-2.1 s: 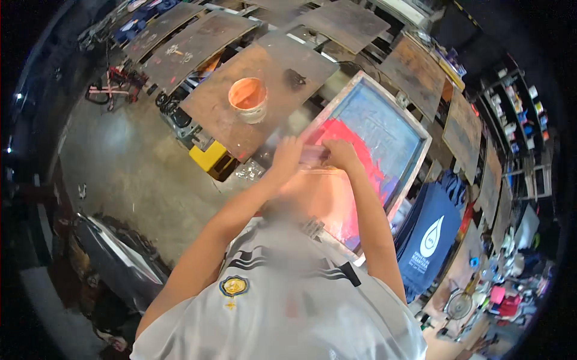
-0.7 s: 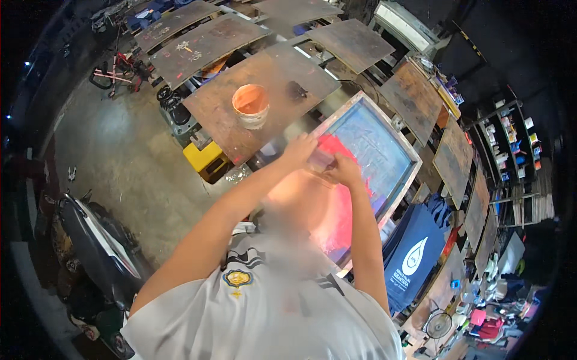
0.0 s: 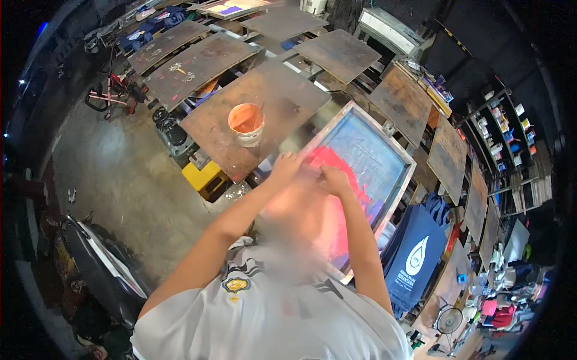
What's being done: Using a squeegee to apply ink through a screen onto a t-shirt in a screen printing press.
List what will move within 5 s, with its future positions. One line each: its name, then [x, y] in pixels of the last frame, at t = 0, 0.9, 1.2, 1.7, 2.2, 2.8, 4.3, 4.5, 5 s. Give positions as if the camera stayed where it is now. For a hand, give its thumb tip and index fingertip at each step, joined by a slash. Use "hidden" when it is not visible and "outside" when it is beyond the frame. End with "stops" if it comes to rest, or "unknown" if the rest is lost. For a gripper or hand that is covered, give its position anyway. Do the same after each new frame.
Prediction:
wooden-handled squeegee: [310, 175] [301, 185] [321, 180] [322, 188] [310, 189] [302, 196] [296, 203] [306, 195] [297, 203]
left hand: [298, 184]/[299, 161] [293, 193]/[295, 170] [310, 172]/[313, 162] [310, 186]/[319, 168] [300, 191]/[309, 171] [293, 189]/[301, 176] [286, 201]/[297, 187] [294, 192]/[303, 179] [287, 204]/[295, 190]
right hand: [316, 184]/[321, 176] [308, 198]/[318, 187] [324, 193]/[335, 184] [321, 201]/[335, 191] [313, 203]/[327, 192] [302, 209]/[318, 201] [300, 216]/[311, 207] [307, 206]/[318, 200] [298, 217]/[311, 206]

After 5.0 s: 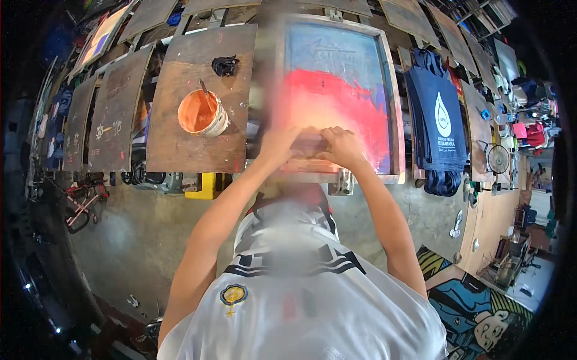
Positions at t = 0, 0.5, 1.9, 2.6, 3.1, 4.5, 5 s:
wooden-handled squeegee: [309, 142] [308, 140] [307, 134] [307, 146] [312, 158] [294, 121] [321, 105]
left hand: [301, 151]/[298, 132] [301, 148]/[299, 129] [295, 139]/[291, 125] [290, 146]/[290, 135] [299, 162]/[297, 149] [292, 132]/[281, 110] [307, 107]/[314, 88]
right hand: [320, 154]/[324, 135] [320, 149]/[325, 134] [326, 139]/[329, 136] [327, 147]/[327, 144] [328, 155]/[327, 151] [308, 115]/[307, 106] [329, 124]/[339, 108]

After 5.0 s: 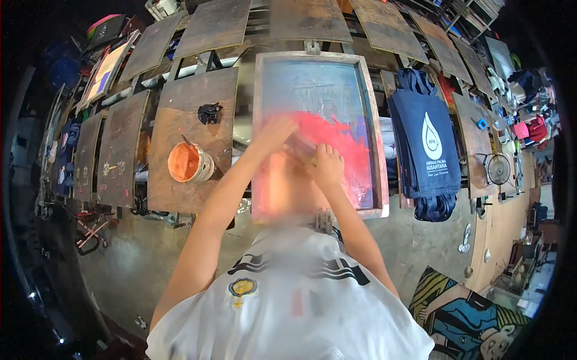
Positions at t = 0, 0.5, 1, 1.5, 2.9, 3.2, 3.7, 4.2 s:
wooden-handled squeegee: [300, 147] [284, 154] [280, 166] [271, 166] [270, 181] [295, 145] [289, 161] [302, 150]
left hand: [288, 149]/[293, 131] [280, 162]/[270, 146] [276, 173]/[264, 160] [270, 177]/[255, 164] [274, 194]/[257, 191] [289, 157]/[276, 148] [283, 172]/[271, 160] [293, 157]/[285, 142]
right hand: [310, 164]/[318, 148] [302, 155]/[299, 140] [299, 165]/[296, 152] [289, 161]/[282, 148] [284, 169]/[269, 163] [309, 145]/[304, 130] [303, 162]/[305, 147] [312, 159]/[319, 144]

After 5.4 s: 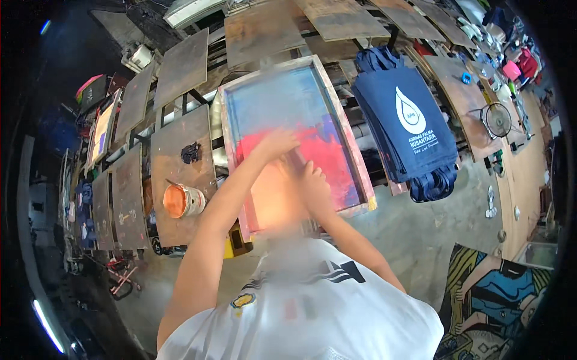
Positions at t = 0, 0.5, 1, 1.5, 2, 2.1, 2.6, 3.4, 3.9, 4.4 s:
wooden-handled squeegee: [295, 162] [261, 176] [300, 158] [276, 156] [256, 177] [256, 183] [270, 156] [263, 167] [258, 185] [258, 185]
left hand: [282, 160]/[294, 147] [262, 187]/[250, 170] [287, 157]/[296, 142] [268, 165]/[267, 144] [260, 187]/[242, 176] [260, 193]/[242, 182] [262, 167]/[258, 147] [262, 179]/[245, 164] [260, 195]/[246, 178] [258, 195]/[245, 178]
right hand: [299, 182]/[313, 164] [277, 177]/[270, 159] [307, 178]/[315, 161] [291, 168]/[294, 148] [271, 174]/[266, 158] [275, 176]/[266, 163] [284, 169]/[288, 154] [278, 171]/[275, 155] [270, 194]/[274, 170] [275, 190]/[277, 173]

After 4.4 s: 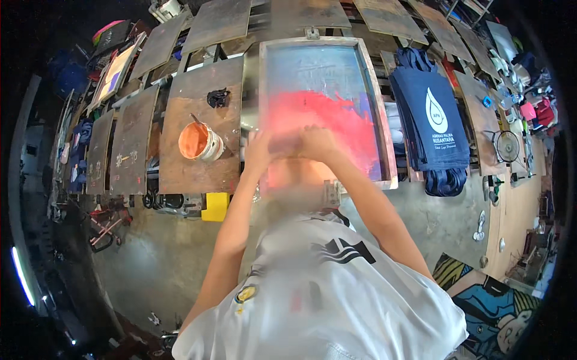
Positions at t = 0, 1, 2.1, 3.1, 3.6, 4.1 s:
wooden-handled squeegee: [286, 144] [296, 163] [295, 150] [299, 176] [291, 145] [299, 169]
left hand: [283, 154]/[274, 134] [288, 168]/[280, 153] [290, 159]/[281, 144] [286, 180]/[281, 169] [286, 153]/[276, 145] [286, 174]/[280, 162]
right hand: [302, 153]/[306, 136] [313, 169]/[315, 154] [308, 158]/[314, 143] [317, 170]/[314, 165] [310, 145]/[308, 139] [317, 159]/[317, 157]

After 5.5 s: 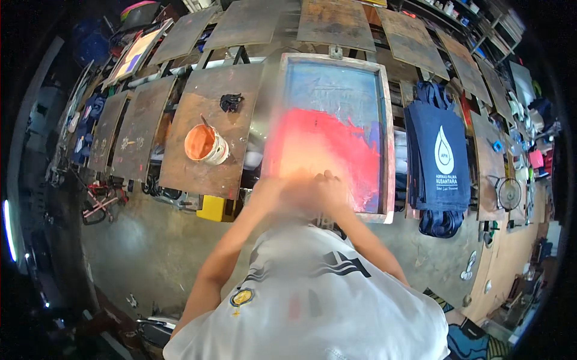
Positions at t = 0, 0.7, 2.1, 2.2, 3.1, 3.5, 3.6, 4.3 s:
wooden-handled squeegee: [298, 193] [296, 196] [323, 153] [315, 152] [302, 141] [288, 162] [291, 162] [297, 134]
left hand: [284, 200]/[279, 188] [283, 199]/[280, 190] [317, 159]/[323, 137] [311, 160]/[312, 136] [303, 151]/[290, 133] [288, 173]/[276, 154] [289, 172]/[278, 152] [296, 144]/[284, 129]
right hand: [318, 192]/[317, 187] [316, 194]/[317, 191] [324, 164]/[341, 162] [315, 162]/[335, 158] [320, 149]/[320, 138] [305, 173]/[304, 156] [306, 174]/[304, 155] [311, 144]/[314, 133]

